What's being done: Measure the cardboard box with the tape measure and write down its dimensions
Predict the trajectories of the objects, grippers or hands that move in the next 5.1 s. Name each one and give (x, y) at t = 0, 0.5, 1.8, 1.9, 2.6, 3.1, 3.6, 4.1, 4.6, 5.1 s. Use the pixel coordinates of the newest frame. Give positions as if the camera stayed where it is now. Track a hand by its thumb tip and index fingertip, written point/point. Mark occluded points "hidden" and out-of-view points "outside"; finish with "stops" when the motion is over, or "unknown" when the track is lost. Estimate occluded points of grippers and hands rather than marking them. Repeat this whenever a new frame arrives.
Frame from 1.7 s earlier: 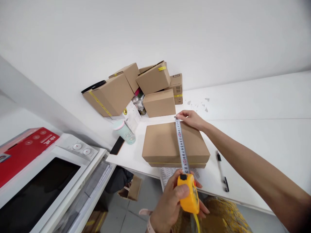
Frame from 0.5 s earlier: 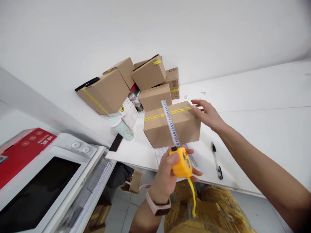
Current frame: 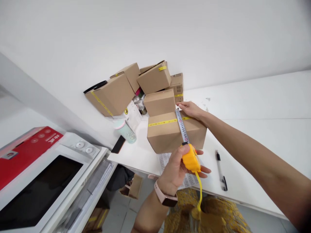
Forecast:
yellow tape measure: (190, 159) (197, 164) (206, 180) (210, 190) (174, 162) (175, 156) stops
black and clear pen: (221, 171) (221, 171) (221, 171) (221, 171) (219, 167) (234, 173) (228, 177) (228, 170) (225, 173) (224, 173)
printed paper sheet: (168, 164) (168, 164) (168, 164) (168, 164) (168, 164) (168, 164) (191, 161) (182, 161) stops
left hand: (188, 146)/(196, 149) (194, 152)/(200, 153) (217, 188)/(208, 166) (225, 212)/(209, 167) (174, 167)/(175, 150) (174, 163)/(179, 149) (183, 165)/(184, 152) (204, 190)/(201, 178) stops
right hand: (179, 106)/(175, 106) (178, 111)/(179, 115) (193, 99)/(193, 98) (213, 101)/(214, 99) (215, 162)/(219, 157) (229, 163)/(220, 158) (216, 162)/(206, 165) (200, 167)/(203, 170) (200, 169)/(207, 177) (200, 170)/(206, 177)

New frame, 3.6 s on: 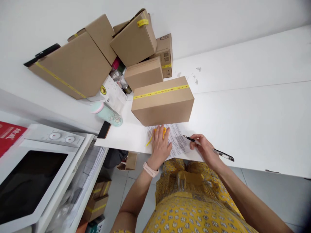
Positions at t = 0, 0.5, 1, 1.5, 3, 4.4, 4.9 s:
black and clear pen: (210, 148) (208, 142) (203, 144) (200, 144) (196, 142) (191, 142) (189, 142)
printed paper sheet: (175, 142) (168, 140) stops
left hand: (170, 142)/(170, 130) (188, 160)/(186, 150) stops
right hand: (201, 137)/(191, 140) (186, 142)/(188, 144) (185, 144)/(191, 149) (185, 144)/(191, 150) (187, 144)/(193, 149) stops

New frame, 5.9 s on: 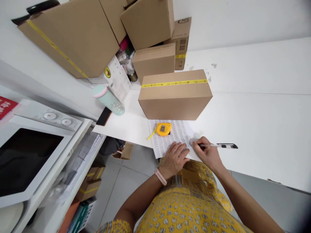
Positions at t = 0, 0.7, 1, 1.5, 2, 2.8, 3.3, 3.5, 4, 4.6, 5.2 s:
cardboard box with yellow tape stripe: (175, 95) (175, 95) (175, 95) (175, 95) (175, 95) (190, 104) (186, 113) (187, 112) (184, 112) stops
yellow tape measure: (164, 129) (166, 129) (164, 128) (172, 142) (145, 127) (136, 99) (142, 103) (141, 102) (141, 102) (128, 104) (132, 105)
black and clear pen: (215, 146) (216, 141) (210, 140) stops
left hand: (190, 158)/(189, 150) (170, 135)/(165, 123) (169, 134)/(162, 122) (180, 156)/(174, 134) (150, 134)/(145, 121) (141, 99)/(137, 97) (148, 97)/(148, 101) (149, 96)/(149, 100) (148, 95)/(149, 100) (135, 99)/(138, 102) (138, 101)/(142, 104)
right hand: (192, 142)/(197, 148) (222, 132)/(214, 125) (224, 130)/(219, 122) (185, 142)/(180, 138) (210, 124)/(208, 126) (235, 80)/(232, 92) (216, 92)/(218, 100) (217, 93)/(218, 99) (215, 95)/(218, 92) (210, 97)/(210, 92) (210, 96)/(209, 93)

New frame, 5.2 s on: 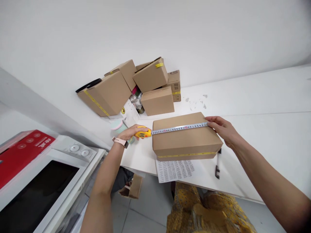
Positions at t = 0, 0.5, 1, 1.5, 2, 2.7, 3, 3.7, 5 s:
cardboard box with yellow tape stripe: (185, 137) (185, 137) (185, 137) (185, 137) (185, 137) (188, 135) (183, 122) (182, 119) (182, 119)
yellow tape measure: (143, 134) (144, 136) (143, 145) (208, 188) (216, 193) (156, 170) (153, 141) (201, 148) (201, 155)
left hand: (148, 130)/(151, 132) (151, 137)/(152, 135) (155, 144)/(153, 140) (198, 164)/(204, 172) (203, 168)/(205, 175) (151, 156)/(152, 156) (149, 131)/(149, 134) (192, 132)/(203, 138) (198, 135)/(198, 142)
right hand: (205, 123)/(205, 120) (207, 124)/(207, 120) (207, 112)/(206, 111) (180, 115)/(182, 114) (181, 114)/(182, 114) (216, 139)/(212, 124) (204, 113)/(205, 108) (181, 96)/(176, 95) (181, 96)/(178, 97)

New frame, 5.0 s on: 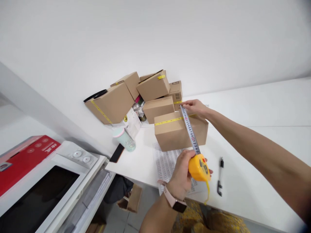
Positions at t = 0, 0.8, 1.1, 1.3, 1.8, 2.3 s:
cardboard box with yellow tape stripe: (180, 130) (180, 130) (183, 128) (184, 135) stops
yellow tape measure: (199, 168) (162, 157) (154, 146) (151, 141) (171, 124) (173, 126)
left hand: (195, 147)/(197, 154) (163, 149)/(159, 149) (154, 137)/(152, 139) (152, 131)/(150, 133) (174, 126)/(175, 122) (178, 130)/(176, 114)
right hand: (181, 107)/(179, 107) (207, 140)/(206, 135) (204, 131)/(206, 121) (200, 126)/(203, 119) (224, 151)/(222, 147) (219, 171)/(219, 163)

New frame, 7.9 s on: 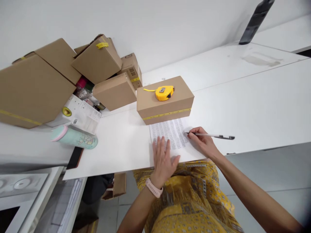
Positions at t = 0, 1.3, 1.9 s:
black and clear pen: (210, 135) (212, 143) (212, 142)
left hand: (178, 155)/(170, 140) (187, 159)/(187, 145) (187, 159)/(186, 145)
right hand: (190, 133)/(190, 134) (189, 141)/(195, 145) (190, 140)/(195, 144)

